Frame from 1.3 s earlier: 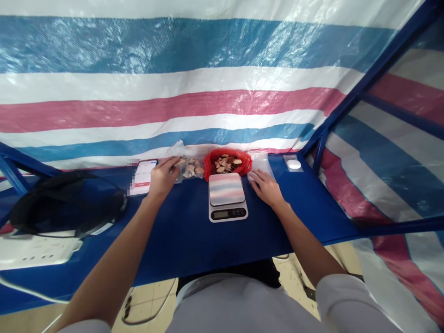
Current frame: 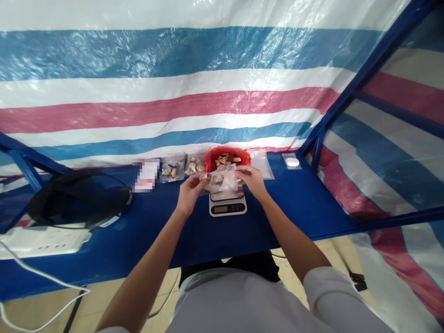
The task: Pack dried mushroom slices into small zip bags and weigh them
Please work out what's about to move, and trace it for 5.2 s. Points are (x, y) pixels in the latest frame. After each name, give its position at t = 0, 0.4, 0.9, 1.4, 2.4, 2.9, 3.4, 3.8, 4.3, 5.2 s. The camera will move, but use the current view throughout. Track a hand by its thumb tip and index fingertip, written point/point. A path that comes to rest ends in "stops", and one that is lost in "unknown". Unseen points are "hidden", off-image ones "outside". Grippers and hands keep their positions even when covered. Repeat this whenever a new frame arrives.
small clear zip bag: (224, 181) (222, 185) (223, 183) (221, 183) (221, 182) (219, 182) (218, 183) (217, 179) (218, 174) (215, 173)
left hand: (208, 179)/(206, 175) (217, 181)/(217, 176) (225, 171)/(222, 177) (225, 169)/(222, 174) (220, 173)/(217, 177) (220, 172)/(217, 179) (218, 172)/(215, 177) (209, 171)/(209, 173) (220, 180)/(220, 163) (218, 172)/(216, 163)
right hand: (234, 172)/(235, 170) (225, 173)/(227, 172) (226, 170)/(223, 168) (222, 177)/(221, 174) (229, 173)/(228, 175) (225, 174)/(224, 175) (220, 175)/(220, 174) (226, 173)/(226, 172) (224, 165)/(225, 168) unknown

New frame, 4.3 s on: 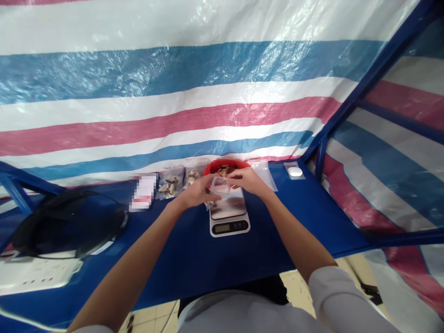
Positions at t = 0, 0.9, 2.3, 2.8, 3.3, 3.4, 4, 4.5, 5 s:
small clear zip bag: (219, 191) (216, 189) (219, 158) (210, 158) (209, 159) (212, 157) (210, 156) (212, 157) (208, 158)
left hand: (221, 198)/(220, 177) (219, 187)/(217, 177) (214, 159)/(210, 158) (206, 156)/(204, 154) (207, 151)/(206, 155) (209, 151)/(207, 156) (205, 150)/(203, 154) (206, 152)/(204, 156) (202, 152)/(200, 156)

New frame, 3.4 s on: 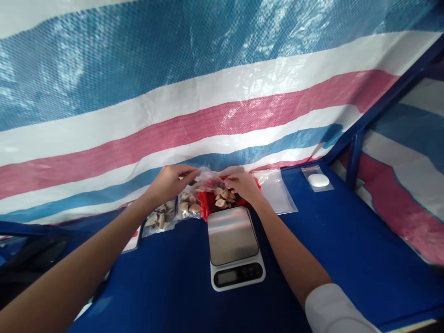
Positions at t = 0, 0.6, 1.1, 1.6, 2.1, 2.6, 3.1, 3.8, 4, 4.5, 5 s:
small clear zip bag: (206, 179) (204, 176) (207, 176) (202, 179) (201, 179) (199, 180) (200, 189) (219, 207) (222, 214) (226, 223) (233, 232)
left hand: (201, 173)/(200, 177) (195, 173)/(194, 175) (196, 176)/(197, 178) (191, 177)/(191, 180) (189, 180)/(187, 182) (183, 180)/(184, 183) (184, 192)/(184, 193) (201, 213)/(205, 210) (207, 221)/(209, 209) (202, 216)/(205, 211) (240, 216)/(237, 216)

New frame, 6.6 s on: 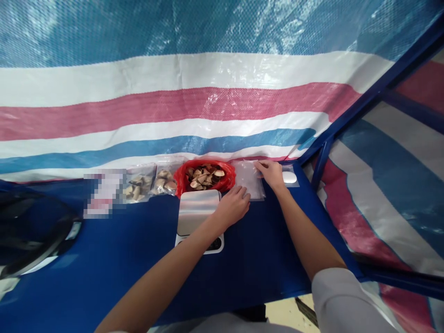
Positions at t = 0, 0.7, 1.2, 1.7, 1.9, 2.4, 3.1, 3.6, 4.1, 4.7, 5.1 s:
left hand: (248, 203)/(248, 199) (248, 203)/(246, 199) (248, 204)/(249, 198) (246, 205)/(246, 199) (230, 206)/(233, 199) (171, 213)/(174, 204) (175, 217)/(172, 201) (170, 216)/(170, 203) (169, 193)/(174, 177) (169, 187)/(176, 180) (168, 186)/(175, 179)
right hand: (253, 163)/(252, 164) (243, 177)/(239, 172) (243, 179)/(238, 172) (248, 182)/(242, 175) (244, 196)/(238, 188) (234, 212)/(232, 202) (232, 212)/(231, 198) (232, 212)/(230, 200) (234, 201)/(234, 190) stops

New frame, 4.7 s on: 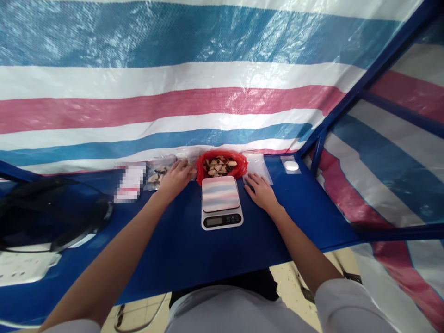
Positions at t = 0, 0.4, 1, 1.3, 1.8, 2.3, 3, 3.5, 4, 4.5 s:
small clear zip bag: (186, 168) (186, 168) (183, 167) (177, 161) (210, 182) (218, 190) (214, 188) stops
left hand: (190, 173)/(195, 169) (190, 172)/(194, 167) (186, 166)/(186, 162) (178, 165)/(176, 161) (202, 190)/(198, 181) (201, 192)/(199, 184) (218, 175)/(215, 181) (216, 171)/(213, 176) (217, 172)/(214, 177) (217, 175)/(213, 180)
right hand: (246, 186)/(244, 178) (246, 186)/(244, 178) (247, 186)/(244, 177) (246, 184)/(242, 176) (231, 178)/(227, 168) (229, 178)/(231, 176) (217, 179)/(217, 175) (217, 179)/(215, 174) (216, 180)/(214, 183) (220, 174)/(221, 177)

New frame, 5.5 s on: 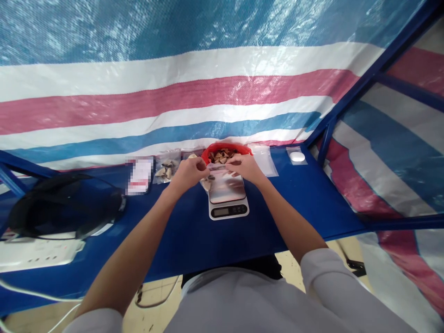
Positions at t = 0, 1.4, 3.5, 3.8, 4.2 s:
small clear zip bag: (218, 179) (216, 174) (223, 137) (224, 140) (222, 142)
left hand: (209, 170)/(205, 172) (218, 177)/(212, 159) (218, 135)/(217, 136) (220, 131)/(218, 135) (216, 136)/(212, 139)

